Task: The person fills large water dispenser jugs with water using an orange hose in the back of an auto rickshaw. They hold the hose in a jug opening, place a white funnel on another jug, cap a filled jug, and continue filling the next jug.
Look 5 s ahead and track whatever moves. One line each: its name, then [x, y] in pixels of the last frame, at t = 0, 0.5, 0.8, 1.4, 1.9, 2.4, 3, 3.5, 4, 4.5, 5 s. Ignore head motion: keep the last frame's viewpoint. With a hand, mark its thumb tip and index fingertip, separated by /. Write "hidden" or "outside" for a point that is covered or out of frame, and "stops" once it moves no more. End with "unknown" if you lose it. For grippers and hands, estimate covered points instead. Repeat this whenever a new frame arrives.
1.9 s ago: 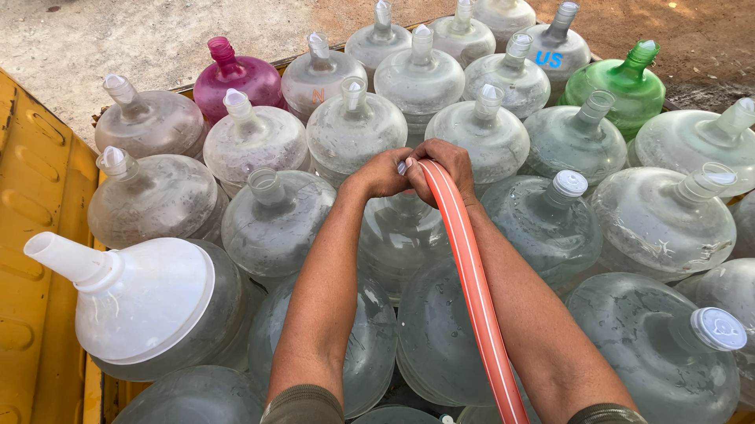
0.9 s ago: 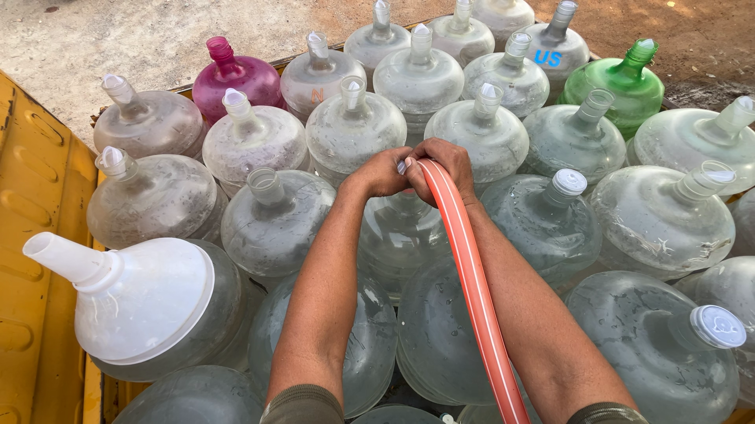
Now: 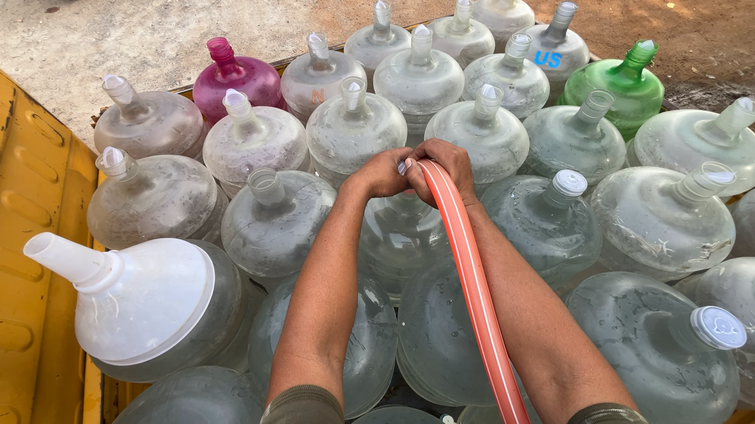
orange striped hose: [473, 277] [473, 277] [474, 277] [474, 277] [475, 277] [487, 269] [482, 274] stops
right hand: [408, 164]/[415, 160] [408, 164]/[417, 160] [407, 163]/[416, 160] [408, 164]/[416, 162] [407, 163]/[416, 161] [420, 152]/[423, 152] [414, 158]/[414, 158] stops

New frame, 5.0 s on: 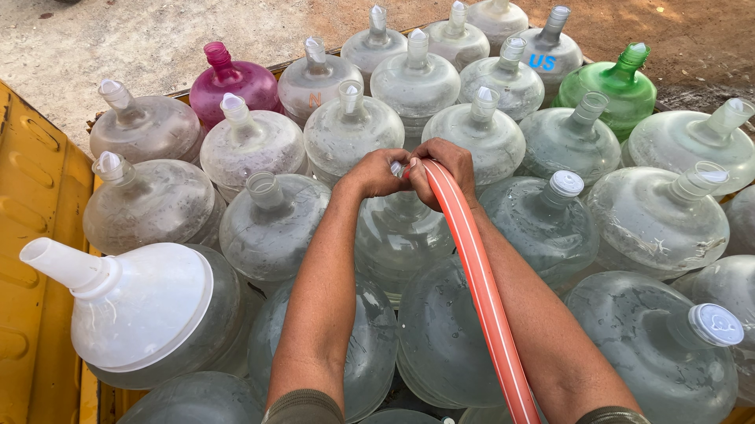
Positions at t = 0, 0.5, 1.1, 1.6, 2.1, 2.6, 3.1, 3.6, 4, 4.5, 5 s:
small white jug cap: [396, 170] [396, 168] [396, 169] [396, 169] [389, 164] [377, 148] [379, 146] [388, 144] [390, 145] [391, 146] [390, 151]
left hand: [417, 187]/[412, 166] [417, 187]/[412, 165] [417, 186]/[412, 165] [415, 186]/[414, 166] [409, 182]/[407, 161] [391, 150]/[372, 139] [384, 154]/[380, 135] [391, 151]/[392, 138] [386, 149]/[395, 139] [389, 150]/[394, 140] [397, 155]/[397, 144]

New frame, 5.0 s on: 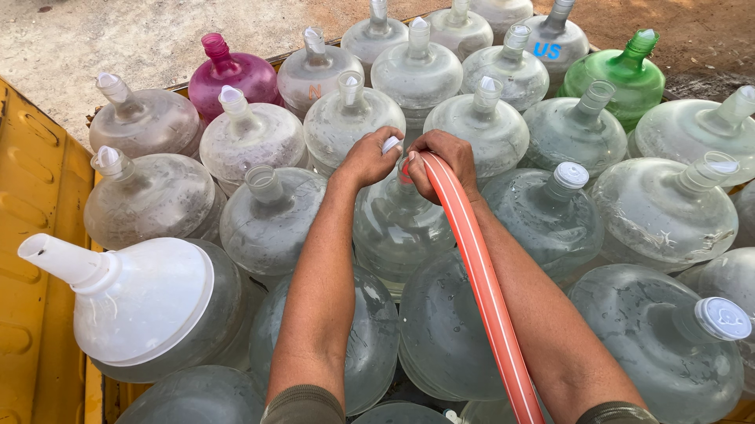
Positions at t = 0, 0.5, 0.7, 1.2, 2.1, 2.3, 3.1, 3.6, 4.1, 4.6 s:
small white jug cap: [390, 144] [386, 138] [386, 145] [388, 151] [396, 165] stops
left hand: [398, 148]/[397, 136] [396, 136]/[390, 138] [395, 144]/[389, 141] [395, 151]/[394, 150] [408, 179]/[413, 155] [408, 185]/[415, 152] [419, 182]/[416, 156] stops

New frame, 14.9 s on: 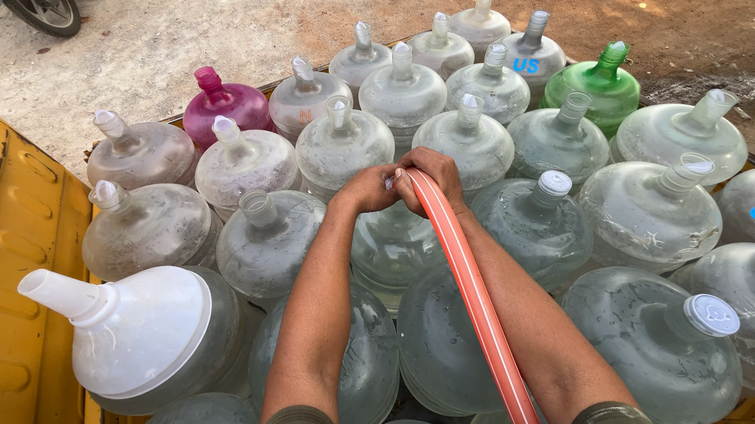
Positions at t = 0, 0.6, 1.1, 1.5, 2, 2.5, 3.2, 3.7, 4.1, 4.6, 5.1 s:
orange striped hose: [471, 280] [471, 283] [471, 282] [471, 282] [468, 277] [468, 279] [468, 279] [445, 234] [455, 263] [461, 271] [461, 275]
small white jug cap: [389, 183] [389, 183] [389, 183] [389, 183] [388, 184] [388, 183] [385, 181] [540, 349] [422, 220] [384, 178] hidden
left hand: [403, 187]/[405, 174] [402, 187]/[405, 173] [403, 187]/[405, 172] [401, 189]/[406, 171] [402, 188]/[403, 175] [401, 186]/[405, 172] [399, 190]/[398, 167] [614, 408]/[624, 388] unknown

